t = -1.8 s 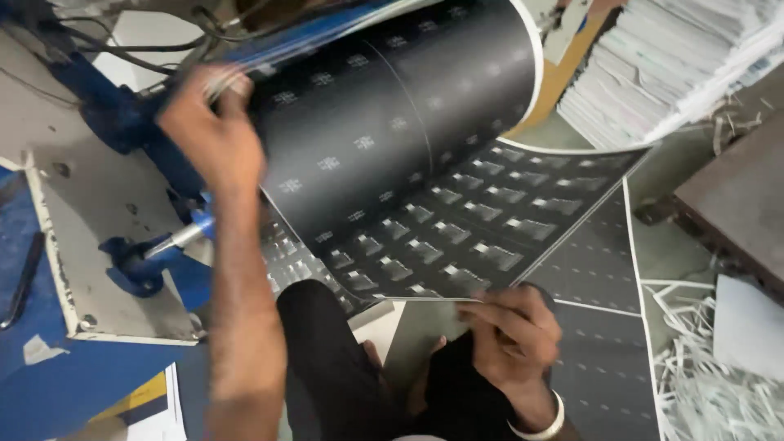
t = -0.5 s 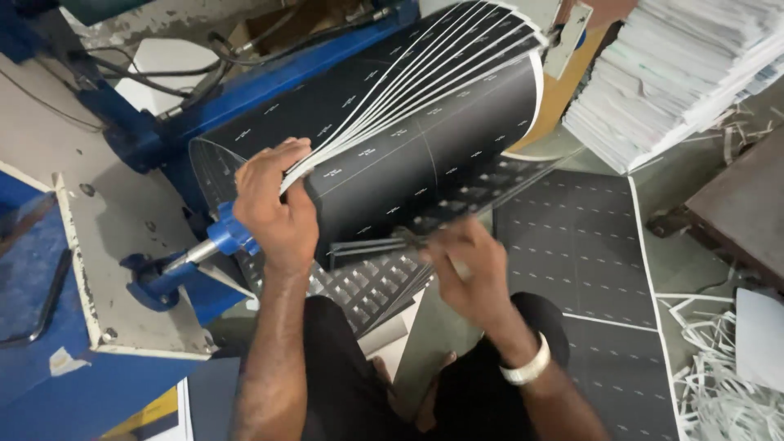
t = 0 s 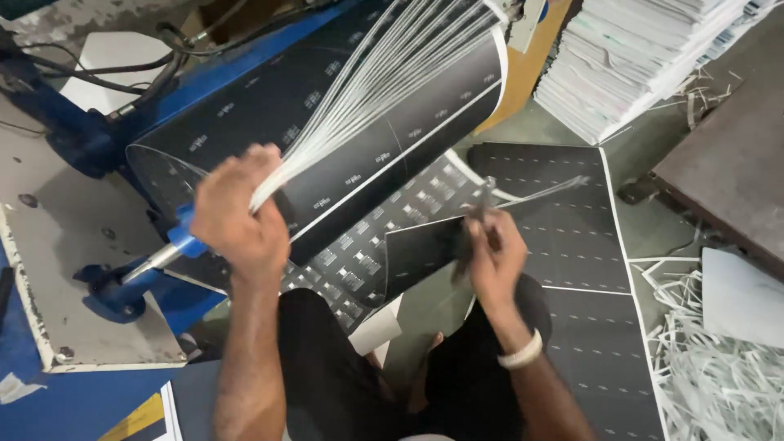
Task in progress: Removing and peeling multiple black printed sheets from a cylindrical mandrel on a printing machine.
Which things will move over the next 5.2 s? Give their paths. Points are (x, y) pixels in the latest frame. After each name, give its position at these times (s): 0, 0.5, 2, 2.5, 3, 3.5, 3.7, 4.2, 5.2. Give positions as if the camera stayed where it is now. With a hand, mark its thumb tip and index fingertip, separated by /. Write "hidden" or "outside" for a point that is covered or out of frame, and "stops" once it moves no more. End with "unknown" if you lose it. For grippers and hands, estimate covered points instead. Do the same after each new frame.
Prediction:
roll of black printed sheets: (368, 165) (358, 179) (358, 179) (370, 172) (371, 133) (364, 165) (364, 165) (364, 121) (358, 173)
long flat knife: (473, 230) (489, 113) (485, 115) (365, 227) (488, 269) (488, 112) (353, 209) (401, 174) (481, 115)
thick bunch of black printed sheets: (325, 98) (311, 103) (304, 115) (316, 101) (312, 71) (304, 94) (313, 99) (320, 37) (303, 111)
left hand: (262, 166)/(264, 155) (268, 180)/(273, 166) (255, 183)/(259, 172) (268, 197)/(277, 177) (245, 149)/(248, 135) (257, 180)/(261, 164) (272, 188)/(274, 171) (199, 113)/(204, 99) (246, 188)/(252, 171)
right hand: (473, 222)/(474, 222) (493, 78)/(482, 86) (487, 86)/(477, 92) (380, 238)/(380, 235) (493, 252)/(500, 250) (490, 84)/(479, 88) (361, 225)/(361, 210) (421, 290)/(421, 285) (490, 85)/(483, 88)

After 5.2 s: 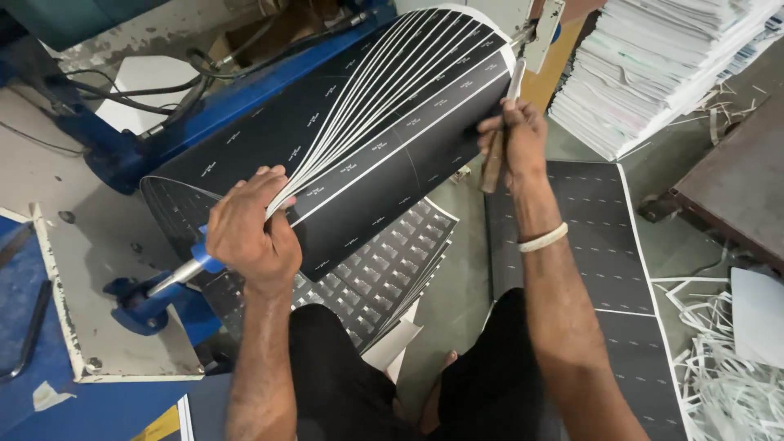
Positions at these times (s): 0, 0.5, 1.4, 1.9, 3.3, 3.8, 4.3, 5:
roll of black printed sheets: (380, 181) (391, 178) (387, 164) (383, 176) (383, 176) (377, 175) (385, 157) (369, 166)
long flat knife: (502, 129) (372, 229) (488, 168) (379, 255) (444, 161) (471, 197) (501, 237) (370, 259)
thick bunch of black printed sheets: (331, 123) (337, 130) (334, 103) (349, 105) (319, 117) (347, 101) (336, 94) (331, 115)
left hand: (276, 193)/(282, 177) (294, 214)/(303, 200) (289, 158)/(287, 148) (313, 194)/(317, 177) (282, 194)/(288, 170) (253, 179)/(258, 156) (281, 150)/(284, 137) (304, 205)/(300, 182)
right hand: (512, 100)/(505, 102) (384, 237)/(385, 228) (496, 143)/(488, 142) (367, 222)/(361, 221) (453, 143)/(444, 148) (441, 299)/(434, 298) (506, 225)/(503, 218) (356, 225)/(356, 222)

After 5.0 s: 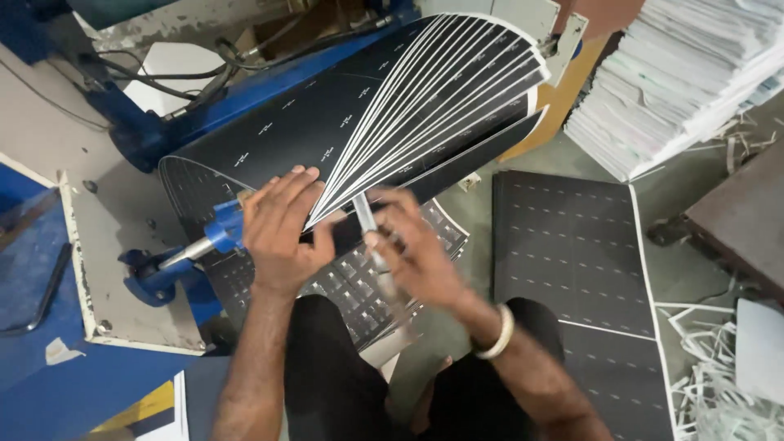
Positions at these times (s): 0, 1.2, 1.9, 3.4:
roll of black printed sheets: (404, 174) (404, 174) (380, 143) (389, 201)
long flat knife: (382, 263) (509, 126) hidden hidden
thick bunch of black printed sheets: (355, 123) (338, 102) (348, 57) (359, 126)
left hand: (323, 207)/(321, 185) (276, 167)/(286, 145) (236, 115)/(243, 90) (302, 202)/(314, 176)
right hand: (370, 229)/(370, 226) (515, 92)/(505, 100) (467, 288)/(466, 287) (385, 240)/(393, 227)

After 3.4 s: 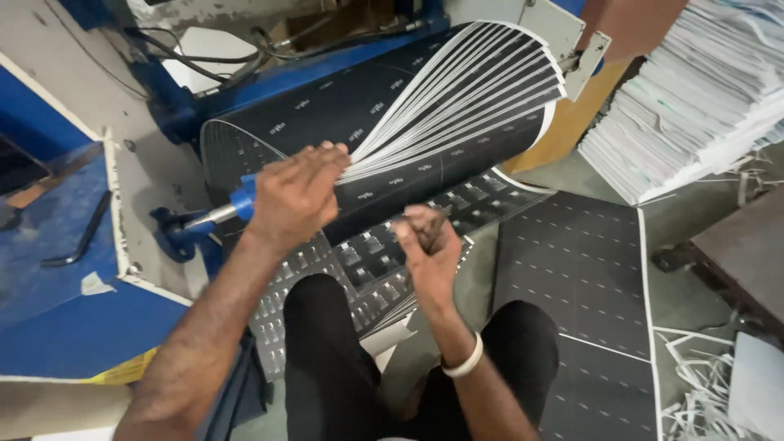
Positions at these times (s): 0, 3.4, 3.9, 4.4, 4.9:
roll of black printed sheets: (410, 181) (379, 199) (365, 177) (413, 171) (438, 148)
long flat knife: hidden hidden hidden outside (493, 226)
thick bunch of black printed sheets: (386, 110) hidden (587, 370) stops
left hand: (325, 178)/(340, 153) (531, 231)/(538, 205) (327, 127)/(311, 123) (350, 161)/(317, 126) (419, 253)/(416, 219)

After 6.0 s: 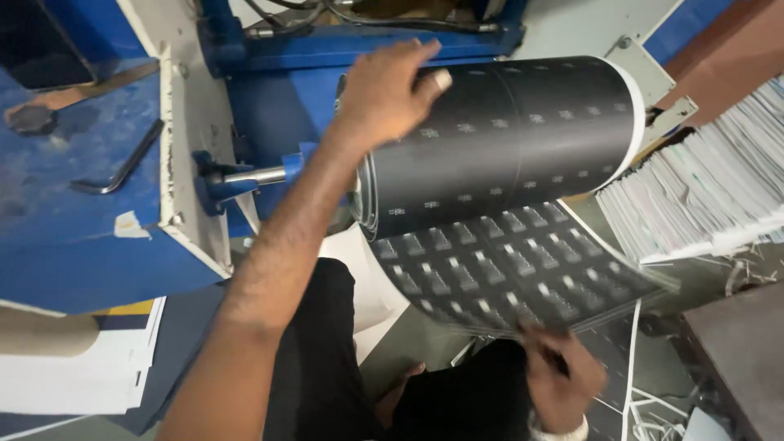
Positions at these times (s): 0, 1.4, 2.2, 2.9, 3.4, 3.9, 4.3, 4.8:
roll of black printed sheets: (496, 145) (502, 161) (511, 184) (520, 167) (546, 179) (546, 179) (561, 163) (560, 183)
long flat knife: (554, 355) (438, 248) (502, 262) (530, 290) (578, 225) (456, 248) (526, 371) (560, 261)
thin bunch of black printed sheets: (514, 269) (502, 129) (502, 126) (512, 134) (509, 142) (531, 146) (530, 77) (516, 150)
left hand: (447, 80)/(437, 42) (398, 149)/(458, 148) (410, 161)/(429, 151) (414, 186)/(436, 182) (416, 200)/(436, 194) (446, 224)/(452, 199) (408, 95)/(424, 90) (434, 208)/(444, 206)
right hand: (533, 335)/(537, 333) (424, 251)/(397, 218) (484, 245)/(515, 203) (523, 287)/(536, 283) (594, 209)/(628, 195) (437, 254)/(467, 222) (508, 329)/(522, 333) (569, 244)/(601, 232)

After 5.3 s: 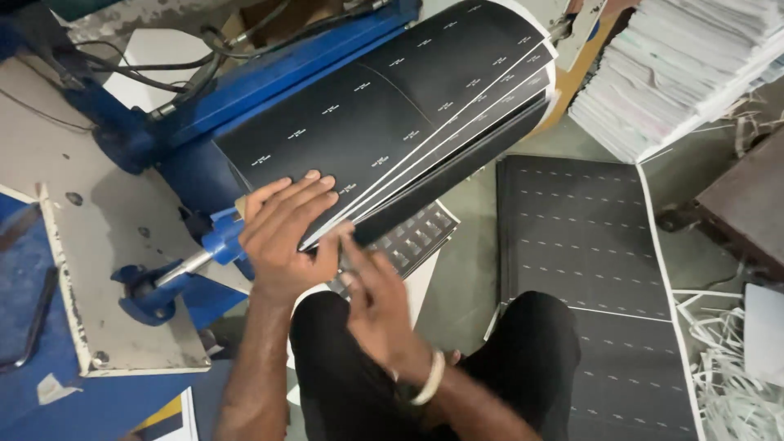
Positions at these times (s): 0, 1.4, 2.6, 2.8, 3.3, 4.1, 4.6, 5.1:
roll of black printed sheets: (392, 147) (392, 147) (401, 146) (416, 133) (393, 160) (393, 160) (403, 162) (394, 146)
long flat knife: (355, 288) (470, 160) (479, 321) (530, 312) (534, 118) (442, 186) (458, 292) (495, 220)
thin bunch of black printed sheets: (380, 110) (360, 111) (376, 74) (384, 71) (371, 113) (372, 109) (379, 104) (377, 106)
left hand: (342, 217)/(333, 201) (306, 196)/(319, 183) (262, 137)/(268, 124) (274, 136)/(281, 131) (315, 193)/(328, 184) (330, 199)/(331, 187) (291, 169)/(305, 155) (323, 197)/(337, 183)
right hand: (367, 266)/(363, 224) (466, 180)/(485, 124) (453, 289)/(462, 286) (508, 274)/(518, 271) (530, 122)/(552, 90) (436, 190)/(447, 152) (436, 274)/(448, 267) (497, 210)/(520, 187)

